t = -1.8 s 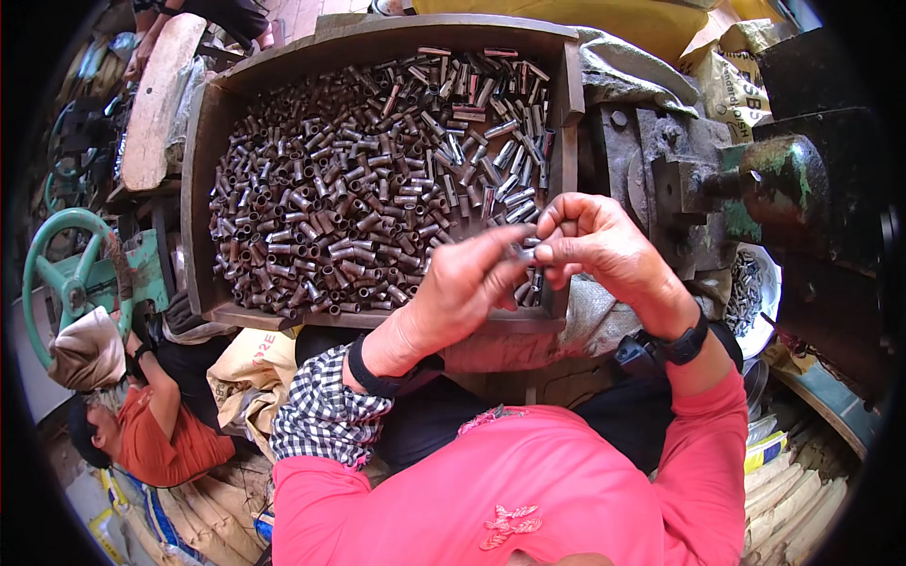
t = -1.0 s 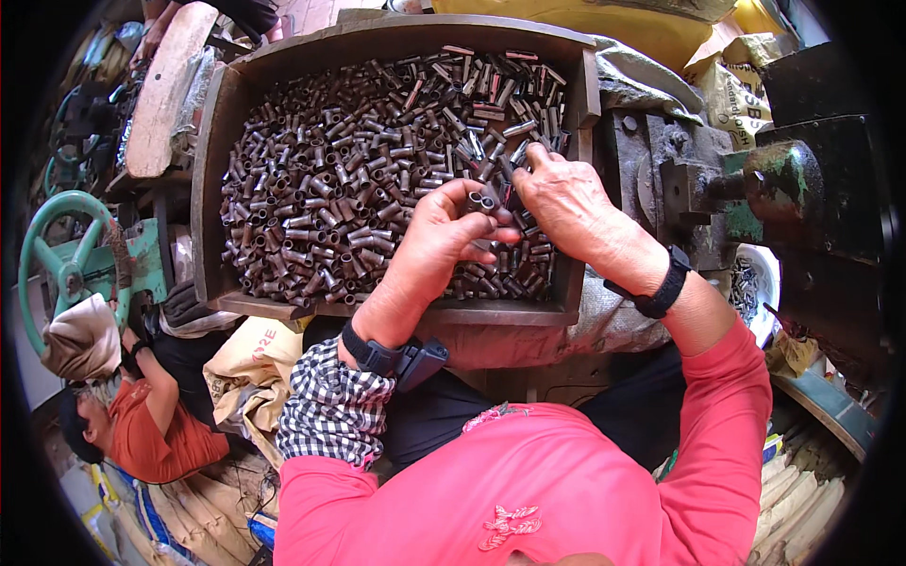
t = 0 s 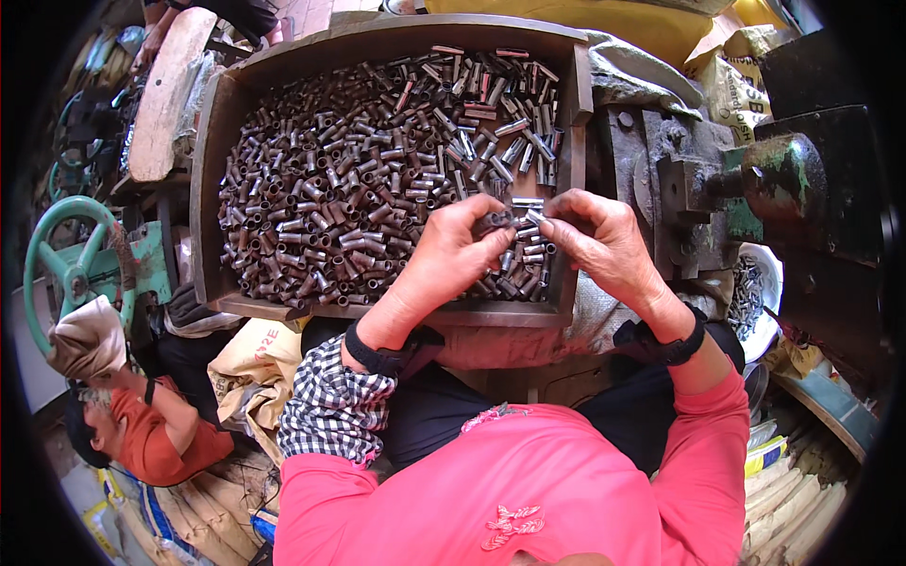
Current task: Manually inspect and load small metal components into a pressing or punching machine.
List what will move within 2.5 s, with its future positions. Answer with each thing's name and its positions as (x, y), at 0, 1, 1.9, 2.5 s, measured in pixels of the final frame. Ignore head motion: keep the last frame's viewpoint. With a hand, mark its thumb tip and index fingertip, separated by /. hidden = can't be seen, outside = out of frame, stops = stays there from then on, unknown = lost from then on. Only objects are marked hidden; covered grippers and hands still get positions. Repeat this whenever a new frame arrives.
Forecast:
bunch of short metal sleeves: (494, 222) (490, 221) (497, 226) (598, 250)
left hand: (511, 232)/(504, 216) (511, 235)/(514, 218) (514, 242)/(518, 234) (605, 265)/(601, 249)
right hand: (549, 228)/(553, 223) (557, 221)/(547, 228) (544, 236)/(538, 234) (858, 369)/(871, 357)

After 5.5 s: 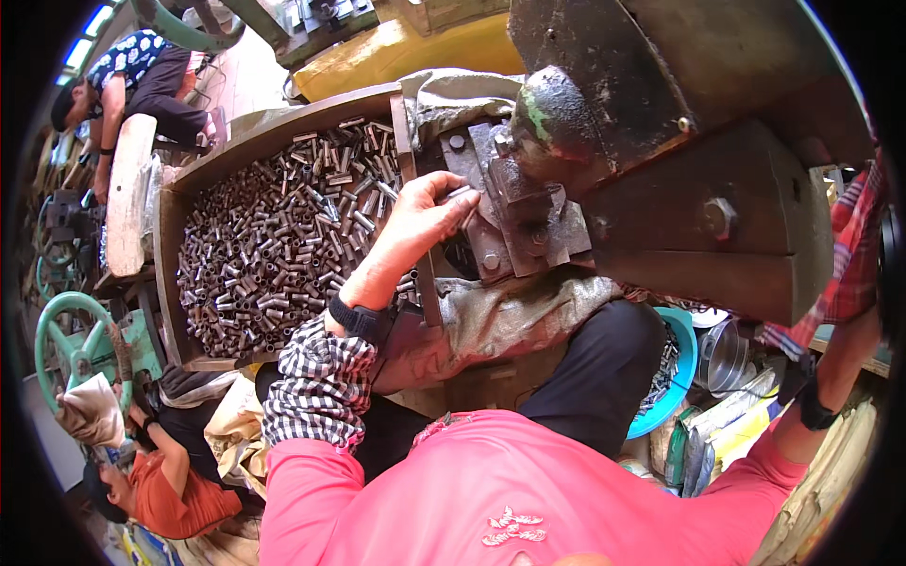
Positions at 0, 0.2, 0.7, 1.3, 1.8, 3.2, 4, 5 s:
press handwheel with plaid cloth: hidden hidden (853, 231) (844, 235) (761, 307) hidden hidden hidden
bunch of short metal sleeves: (459, 194) (477, 192) (490, 191) hidden hidden hidden hidden hidden
bunch of short metal sleeves: hidden hidden hidden hidden hidden (375, 260) (370, 291) hidden
left hand: (473, 198)/(472, 192) (469, 193)/(482, 180) (490, 189)/(493, 185) (386, 240)/(387, 224) (360, 284)/(362, 273) (361, 252)/(375, 247) (385, 314)/(392, 259) (379, 276)/(376, 272)

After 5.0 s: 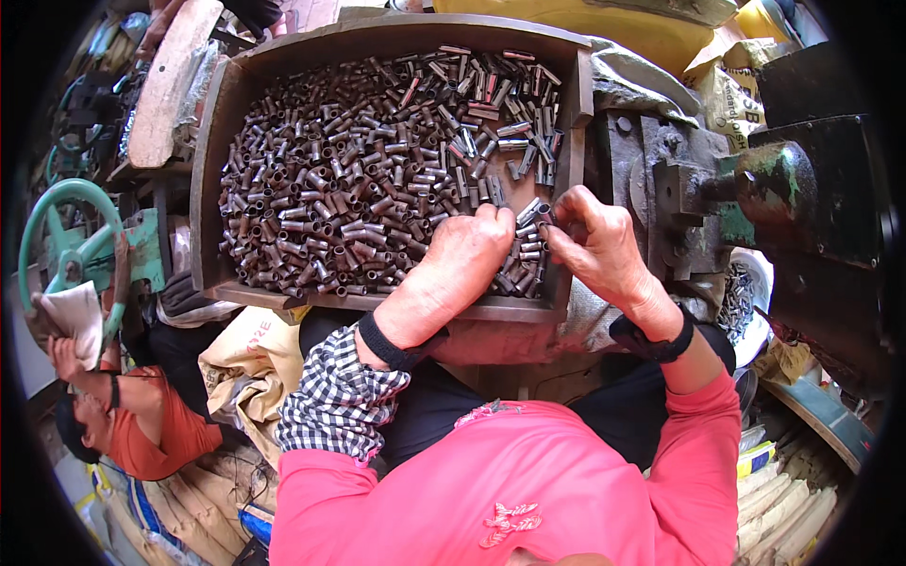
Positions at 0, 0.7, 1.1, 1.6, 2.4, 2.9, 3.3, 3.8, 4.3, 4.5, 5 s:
bunch of short metal sleeves: hidden (502, 209) (497, 203) (498, 202) (532, 236) (472, 184) (478, 192) (485, 201) (479, 195) (482, 196) (493, 207)
pair of shiny metal pins: hidden hidden hidden hidden hidden hidden (506, 144) (542, 219) (525, 218) stops
left hand: (492, 234)/(491, 228) (513, 221)/(511, 217) (508, 212)/(515, 205) (508, 208)/(514, 204) (528, 252)/(540, 224) (481, 195)/(482, 178) (483, 229)/(488, 217) (498, 213)/(504, 204) (493, 204)/(499, 198) (498, 206)/(502, 201) (500, 204)/(505, 209)
right hand: (551, 228)/(563, 218) (560, 213)/(553, 209) (558, 210)/(551, 208) (558, 212)/(553, 209) (551, 230)/(556, 225) (536, 172)/(533, 164) (530, 167)/(531, 163) (553, 233)/(553, 233) (551, 223)/(541, 224) (551, 224)/(543, 225) (553, 219)/(552, 218)

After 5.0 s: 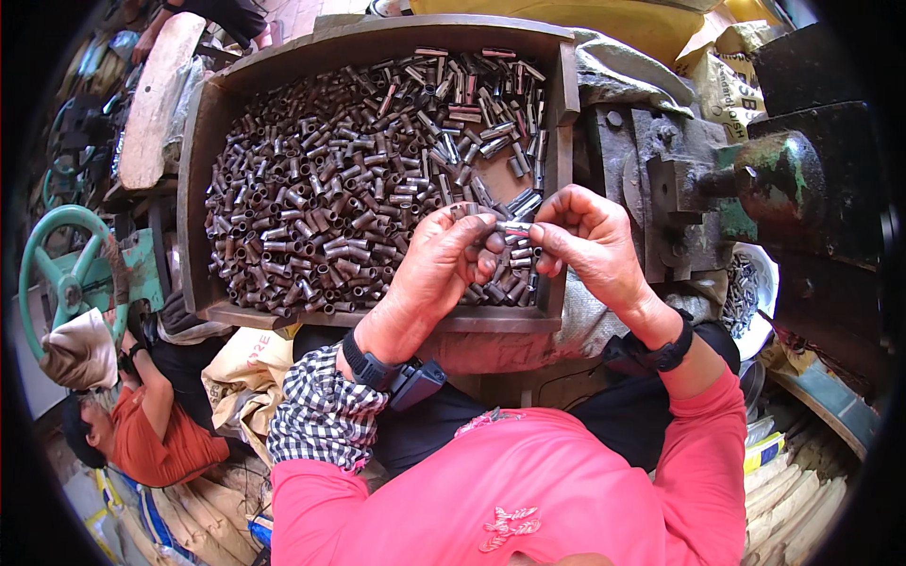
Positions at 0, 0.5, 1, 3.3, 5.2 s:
bunch of short metal sleeves: (477, 215) (474, 219) (519, 272) (634, 181) (644, 186)
left hand: (484, 211)/(490, 216) (491, 225)/(495, 219) (529, 282)/(529, 272) (640, 191)/(638, 177) (647, 181)/(641, 178)

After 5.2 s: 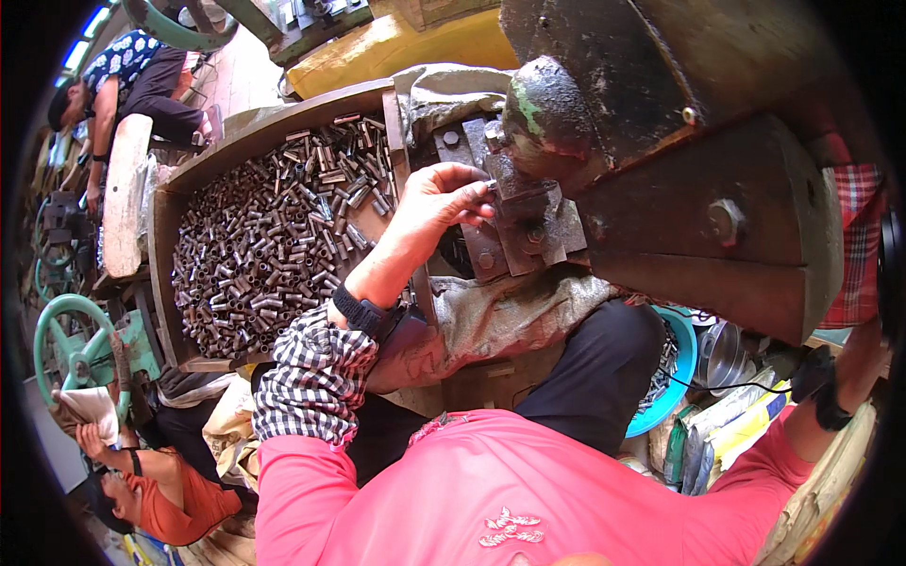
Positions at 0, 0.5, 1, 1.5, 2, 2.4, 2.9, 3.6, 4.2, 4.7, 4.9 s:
press handwheel with plaid cloth: (858, 233) (845, 239) (763, 326) hidden hidden hidden hidden hidden hidden hidden hidden
bunch of short metal sleeves: hidden hidden hidden hidden hidden (374, 269) (357, 261) (364, 257) (373, 265) (359, 284) (346, 263)
left hand: (483, 184)/(486, 181) (465, 197)/(463, 187) (371, 291)/(366, 272) (380, 293)/(371, 279) (375, 283)/(372, 269) (377, 271)/(369, 261) (353, 258)/(360, 252) (357, 255)/(366, 245) (370, 274)/(369, 246) (366, 299)/(381, 262) (345, 268)/(356, 241)

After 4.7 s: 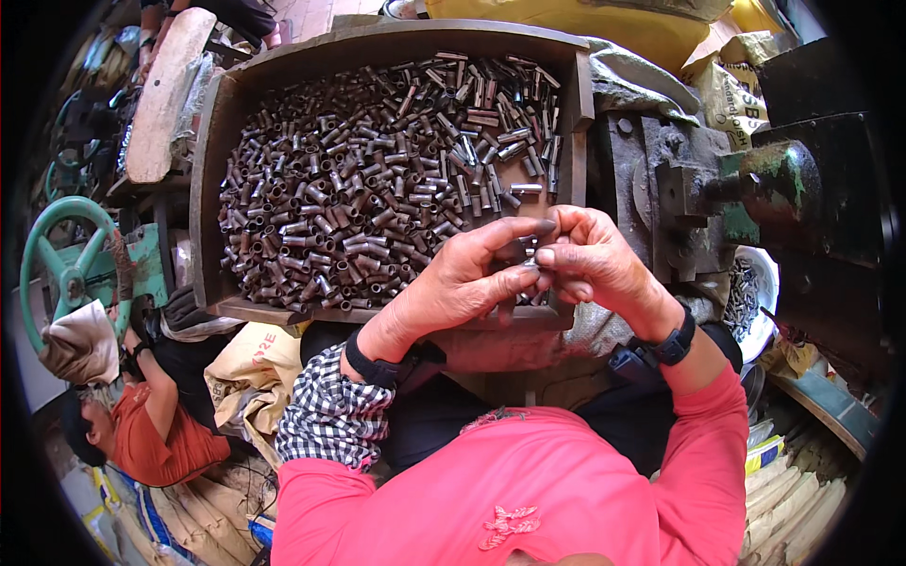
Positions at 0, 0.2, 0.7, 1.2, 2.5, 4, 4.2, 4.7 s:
bunch of short metal sleeves: (521, 255) (499, 224) (493, 225) hidden (515, 217) (531, 238) (531, 238) (541, 227)
pair of shiny metal pins: hidden hidden (539, 186) (567, 232) (544, 238) (558, 250) (562, 248) hidden
left hand: (531, 276)/(549, 236) (503, 230)/(515, 201) (493, 234)/(494, 216) (514, 250)/(514, 232) (525, 233)/(533, 226) (542, 242)/(551, 246) (548, 249)/(552, 246) (556, 249)/(555, 235)
right hand: (549, 252)/(545, 249) (537, 200)/(541, 200) (540, 196)/(546, 184) (571, 241)/(584, 230) (571, 233)/(560, 240) (574, 231)/(572, 247) stops

